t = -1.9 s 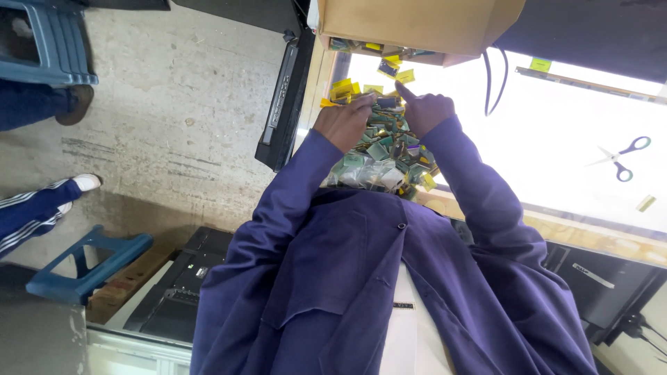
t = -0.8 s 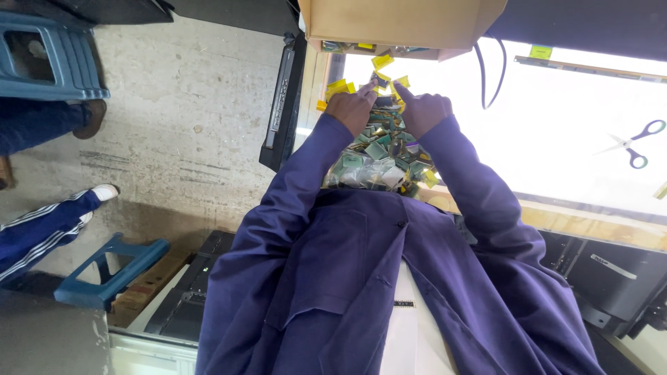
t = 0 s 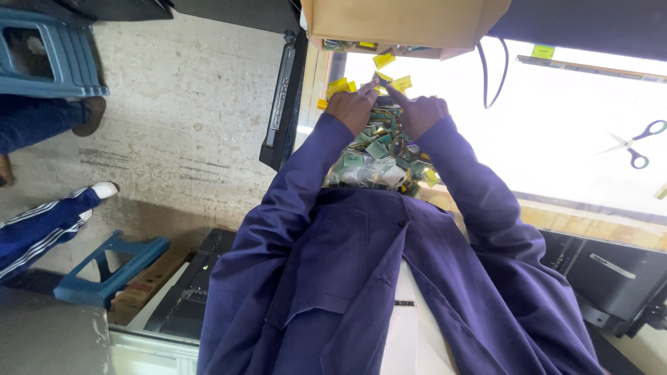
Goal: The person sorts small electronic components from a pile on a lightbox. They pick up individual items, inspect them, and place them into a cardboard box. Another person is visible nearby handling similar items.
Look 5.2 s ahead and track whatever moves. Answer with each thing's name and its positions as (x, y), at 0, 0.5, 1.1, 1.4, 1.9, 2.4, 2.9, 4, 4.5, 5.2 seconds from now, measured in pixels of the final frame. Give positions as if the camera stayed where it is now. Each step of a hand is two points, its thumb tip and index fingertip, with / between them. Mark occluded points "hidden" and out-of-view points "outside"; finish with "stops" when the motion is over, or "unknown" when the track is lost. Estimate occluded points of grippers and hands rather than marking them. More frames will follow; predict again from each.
yellow film chip: (384, 60) (384, 62) (380, 88) hidden hidden hidden hidden hidden hidden hidden
narrow yellow film chip: hidden hidden (397, 54) (387, 68) (385, 72) (384, 80) hidden hidden hidden hidden
yellow chip with dark stripe: hidden hidden hidden hidden (400, 50) (399, 53) (389, 67) (390, 75) (396, 84) (395, 95)
left hand: (366, 107)/(372, 97) (366, 102)/(375, 92) (367, 103)/(375, 95) (368, 101)/(378, 92) (363, 102)/(378, 85) (363, 105)/(378, 91) (365, 103)/(376, 91) (371, 101)/(385, 83) (378, 107)/(396, 77) (370, 110)/(371, 108)
right hand: (406, 113)/(387, 87) (403, 95)/(392, 65) (412, 94)/(398, 62) (408, 107)/(390, 81) (417, 88)/(403, 56) (414, 97)/(396, 68) (409, 104)/(392, 74) (410, 107)/(392, 81) (407, 90)/(398, 80) (414, 94)/(406, 98)

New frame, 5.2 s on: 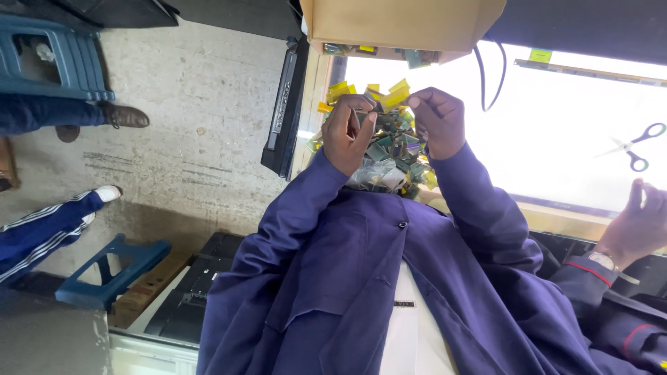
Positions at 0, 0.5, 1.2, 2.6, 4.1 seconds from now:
left hand: (369, 113)/(370, 111) (368, 110)/(364, 111) (370, 104)/(387, 84) (379, 108)/(394, 88) (373, 101)/(382, 79)
right hand: (412, 98)/(405, 102) (407, 97)/(404, 87) (407, 110)/(398, 85) (423, 108)/(420, 84) (427, 116)/(430, 92)

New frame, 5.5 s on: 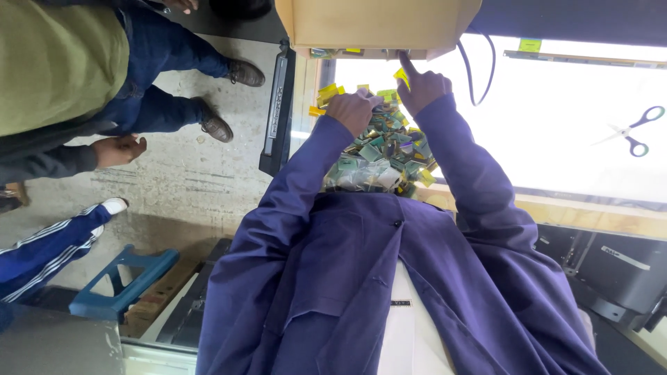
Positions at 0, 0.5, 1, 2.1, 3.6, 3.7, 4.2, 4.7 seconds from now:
square yellow-green film chip: hidden hidden hidden (380, 55) (376, 59) (376, 59) (376, 67) (375, 73)
left hand: (367, 105)/(381, 98) (366, 104)/(378, 87) (365, 102)/(379, 78) (360, 107)/(373, 87) (363, 99)/(373, 80) (362, 100)/(373, 83) (360, 104)/(369, 84) (365, 97)/(368, 80)
right hand: (399, 78)/(404, 52) (400, 102)/(395, 79) (401, 105)/(395, 78) (388, 81)/(385, 56) (399, 110)/(387, 81) (400, 110)/(388, 83) (398, 99)/(382, 70) (404, 106)/(393, 86)

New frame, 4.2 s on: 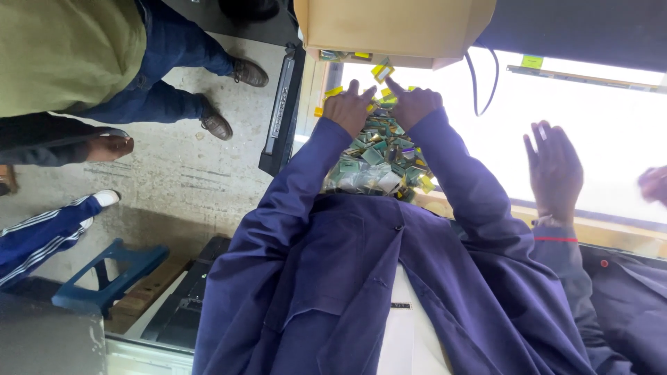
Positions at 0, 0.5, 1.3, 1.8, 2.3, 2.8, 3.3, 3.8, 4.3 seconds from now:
clear plastic bag of components: hidden hidden hidden hidden (482, 121) (482, 121) (486, 122) (484, 127) (388, 160)
square yellow-green film chip: (382, 72) (380, 78) (371, 75) (369, 77) (372, 91) stops
left hand: (365, 107)/(374, 89) (370, 101)/(374, 85) (356, 104)/(366, 81) (350, 107)/(364, 82) (355, 106)/(368, 95) (340, 111)/(357, 91) (324, 119)/(338, 101) (313, 129)/(326, 111) (332, 142)/(348, 127)
right hand: (403, 104)/(388, 76) (408, 112)/(397, 92) (405, 116)/(395, 92) (410, 114)/(398, 85) (406, 119)/(391, 92) (477, 138)/(490, 121) (477, 127)/(516, 108) (495, 132)/(505, 139) (401, 162)/(411, 157)

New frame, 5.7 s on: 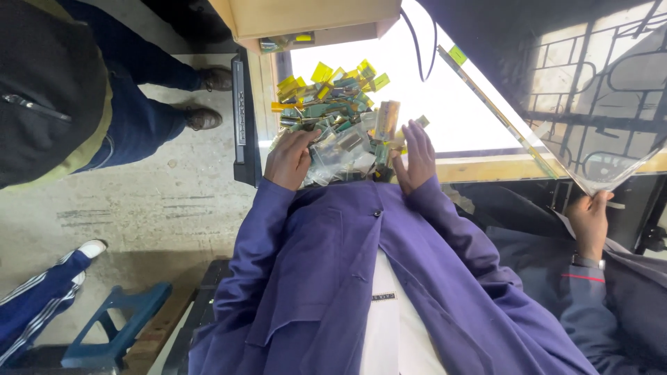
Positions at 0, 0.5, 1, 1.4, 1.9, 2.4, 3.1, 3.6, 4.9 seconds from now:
left hand: (302, 151)/(319, 131) (299, 144)/(313, 128) (281, 102)/(284, 77) (281, 88)/(275, 54) (286, 90)/(302, 65) (277, 81)/(268, 48) (288, 98)/(294, 71) (294, 105)/(305, 86) (282, 82)/(278, 78)
right hand: (392, 153)/(403, 126) (411, 145)/(415, 123) (345, 104)/(338, 87) (324, 73)/(308, 51) (330, 69)/(310, 54) (327, 67)/(299, 49) (331, 77)/(302, 71) (332, 84)/(307, 75) (317, 75)/(296, 67)

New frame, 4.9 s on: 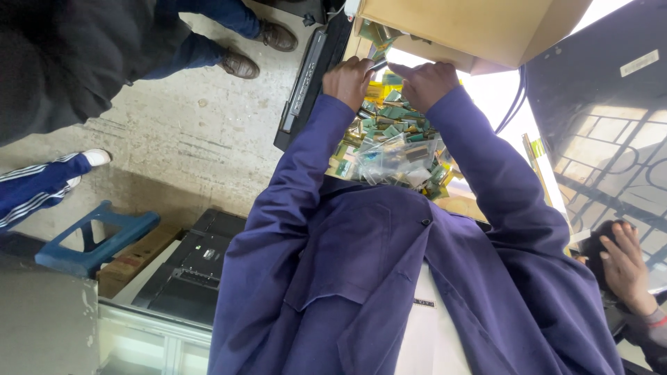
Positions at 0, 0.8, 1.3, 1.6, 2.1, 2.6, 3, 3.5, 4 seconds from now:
yellow-green film chip: hidden hidden hidden hidden hidden hidden (380, 39) (388, 52) (391, 65)
left hand: (370, 72)/(368, 67) (366, 78)/(368, 63) (372, 69)/(374, 56) (372, 72)/(378, 62) (354, 89)/(385, 64) (355, 92)/(386, 69) (357, 91)/(384, 82) (357, 80)/(378, 56) (361, 91)/(381, 71)
right hand: (410, 79)/(391, 64) (416, 80)/(398, 60) (424, 86)/(411, 64) (432, 89)/(420, 62) (438, 96)/(425, 72) (435, 98)/(420, 75) (414, 76)/(389, 53) (412, 88)/(386, 68) (412, 94)/(392, 80)

